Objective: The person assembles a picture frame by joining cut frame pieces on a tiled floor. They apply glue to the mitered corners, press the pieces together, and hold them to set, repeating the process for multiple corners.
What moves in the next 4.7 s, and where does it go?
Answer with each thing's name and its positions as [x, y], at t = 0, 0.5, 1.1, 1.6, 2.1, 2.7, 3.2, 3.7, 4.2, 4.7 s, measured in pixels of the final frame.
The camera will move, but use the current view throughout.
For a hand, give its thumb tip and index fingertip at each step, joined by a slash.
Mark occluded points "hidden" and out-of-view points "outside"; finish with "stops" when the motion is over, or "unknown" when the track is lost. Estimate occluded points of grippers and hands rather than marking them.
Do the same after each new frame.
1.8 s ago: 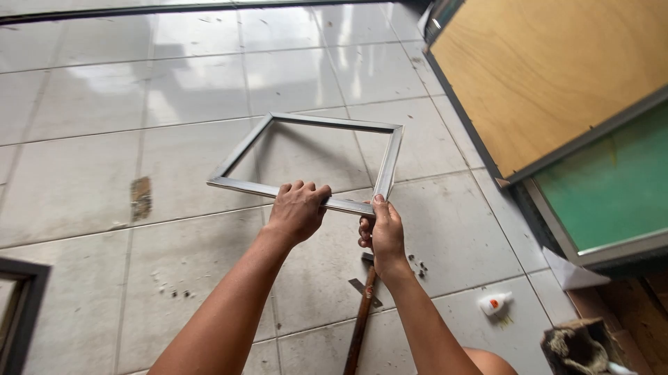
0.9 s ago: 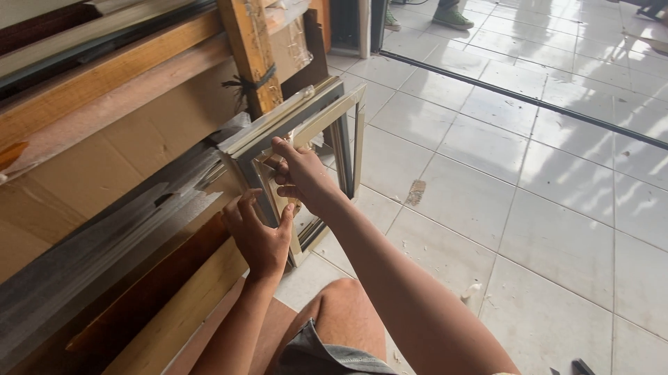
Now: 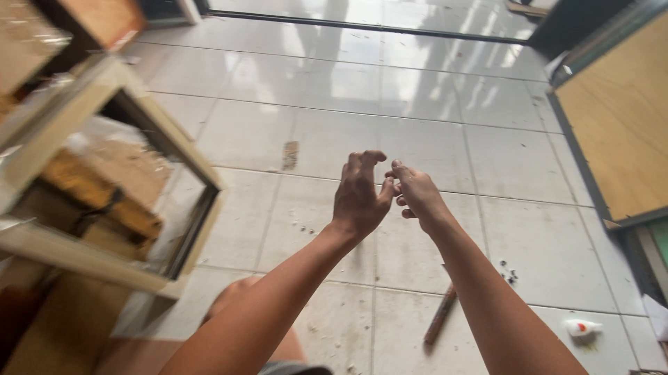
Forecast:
left hand: [388, 183]/[383, 159] [420, 161]/[423, 149] [428, 178]/[425, 155] [434, 179]/[427, 161] [441, 201]/[433, 193] [630, 350]/[602, 347] outside outside outside outside
right hand: [395, 160]/[388, 176] [442, 158]/[446, 147] [442, 169]/[447, 156] [447, 199]/[451, 183] [472, 222]/[473, 223] [645, 341]/[633, 350] outside outside outside outside

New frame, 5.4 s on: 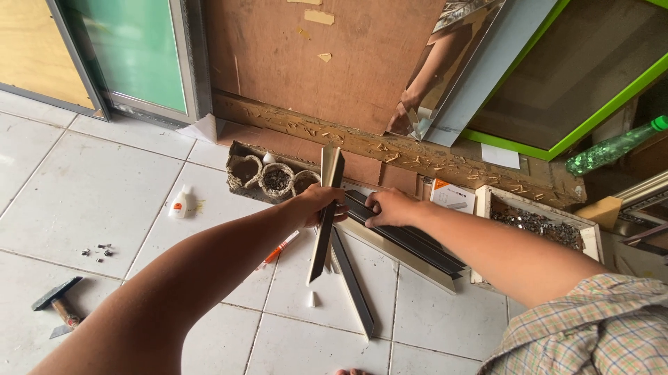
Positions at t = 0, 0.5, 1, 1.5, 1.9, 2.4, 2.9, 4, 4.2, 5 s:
long beige frame piece: [402, 256] [402, 256] [401, 267] [325, 204] [67, 234] outside outside outside outside outside
short beige frame piece: [326, 217] [338, 219] hidden hidden hidden hidden hidden hidden hidden outside
long dark-backed frame piece: [402, 231] [364, 183] [336, 227] [302, 214] [22, 256] outside outside outside outside outside
left hand: [346, 202]/[342, 195] [369, 186]/[351, 198] [347, 212]/[333, 206] [318, 196]/[314, 190] [57, 215]/[58, 208] outside outside outside outside outside
right hand: [368, 224]/[367, 207] [352, 190]/[358, 193] [360, 249]/[372, 239] [279, 150]/[306, 159] [8, 198]/[56, 211] outside outside outside outside outside

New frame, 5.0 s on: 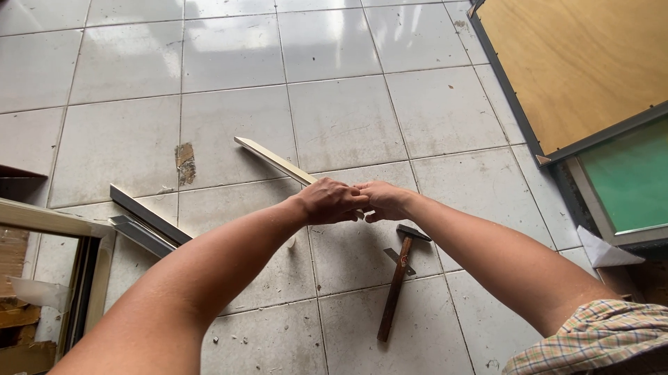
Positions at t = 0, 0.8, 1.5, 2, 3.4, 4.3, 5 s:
short beige frame piece: [146, 234] [146, 234] [146, 234] [130, 269] [320, 114] [353, 134] [373, 151]
left hand: [354, 219]/[355, 206] [343, 188]/[335, 189] [204, 242]/[195, 241] [154, 272]/[154, 264] [334, 131]/[330, 125] [361, 153]/[359, 150] [343, 208]/[347, 194]
right hand: [345, 196]/[346, 199] [351, 214]/[349, 205] [231, 228]/[248, 228] [178, 291]/[206, 268] [348, 175]/[348, 164] [347, 180]/[353, 184] [364, 196]/[368, 193]

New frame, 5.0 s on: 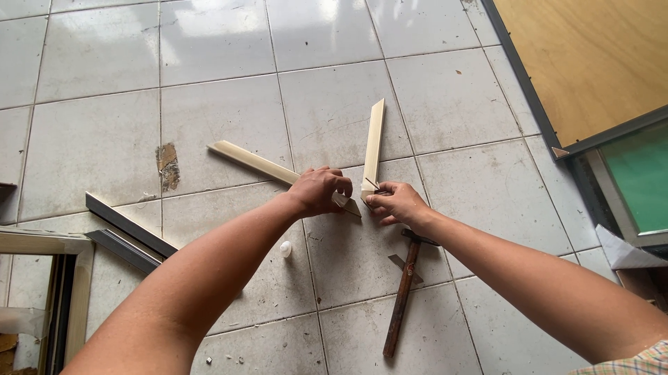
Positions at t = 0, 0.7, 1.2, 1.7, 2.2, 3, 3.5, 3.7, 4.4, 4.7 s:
long beige frame piece: [285, 175] [282, 189] stops
small white glue bottle: [285, 249] [285, 249] [288, 250] [424, 180] [414, 187] [408, 188] stops
left hand: [342, 211]/[346, 196] [343, 212]/[347, 185] [271, 168]/[271, 168] [350, 224]/[349, 209] [355, 217]/[353, 196] [354, 213]/[350, 197] [355, 212]/[351, 197] [356, 214]/[354, 200] [357, 215]/[357, 195] [356, 213]/[369, 193]
right hand: [365, 199]/[368, 195] [363, 185]/[374, 212] [284, 258]/[275, 251] [415, 185]/[420, 179] [402, 191]/[409, 181] [368, 193]/[371, 214] [367, 195]/[370, 213] [366, 195]/[370, 213] [367, 194]/[371, 212] [370, 198]/[369, 213]

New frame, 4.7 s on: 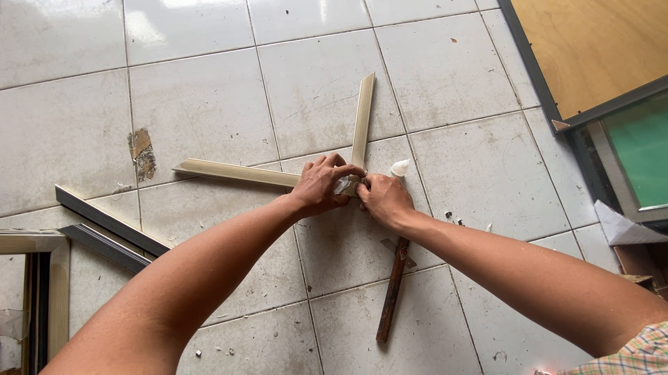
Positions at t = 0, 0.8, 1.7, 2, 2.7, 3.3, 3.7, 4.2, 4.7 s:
small white glue bottle: [399, 169] [399, 169] [380, 194] [379, 202] stops
right hand: [360, 181]/[359, 196] [408, 180]/[416, 176] [378, 201]/[379, 191] [374, 210]/[387, 208] stops

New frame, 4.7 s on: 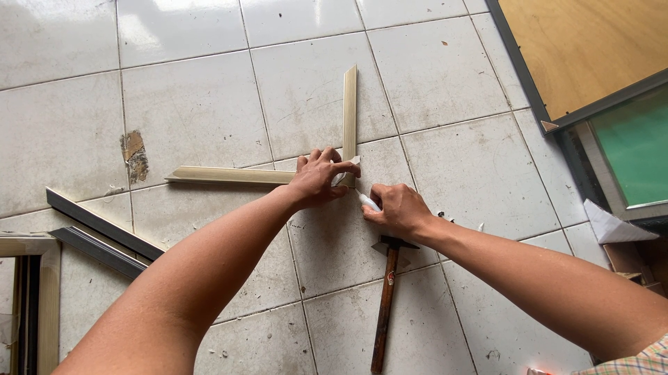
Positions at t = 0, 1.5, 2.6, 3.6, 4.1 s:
small white glue bottle: [368, 202] [396, 166] stops
left hand: [344, 190]/[355, 174] [345, 190]/[355, 174] [342, 191]/[355, 176] [342, 195]/[351, 190] [343, 197]/[351, 188]
right hand: [364, 208]/[378, 207] [393, 174]/[408, 163] [352, 194]/[362, 189] [366, 187]/[380, 206] [361, 189]/[374, 202]

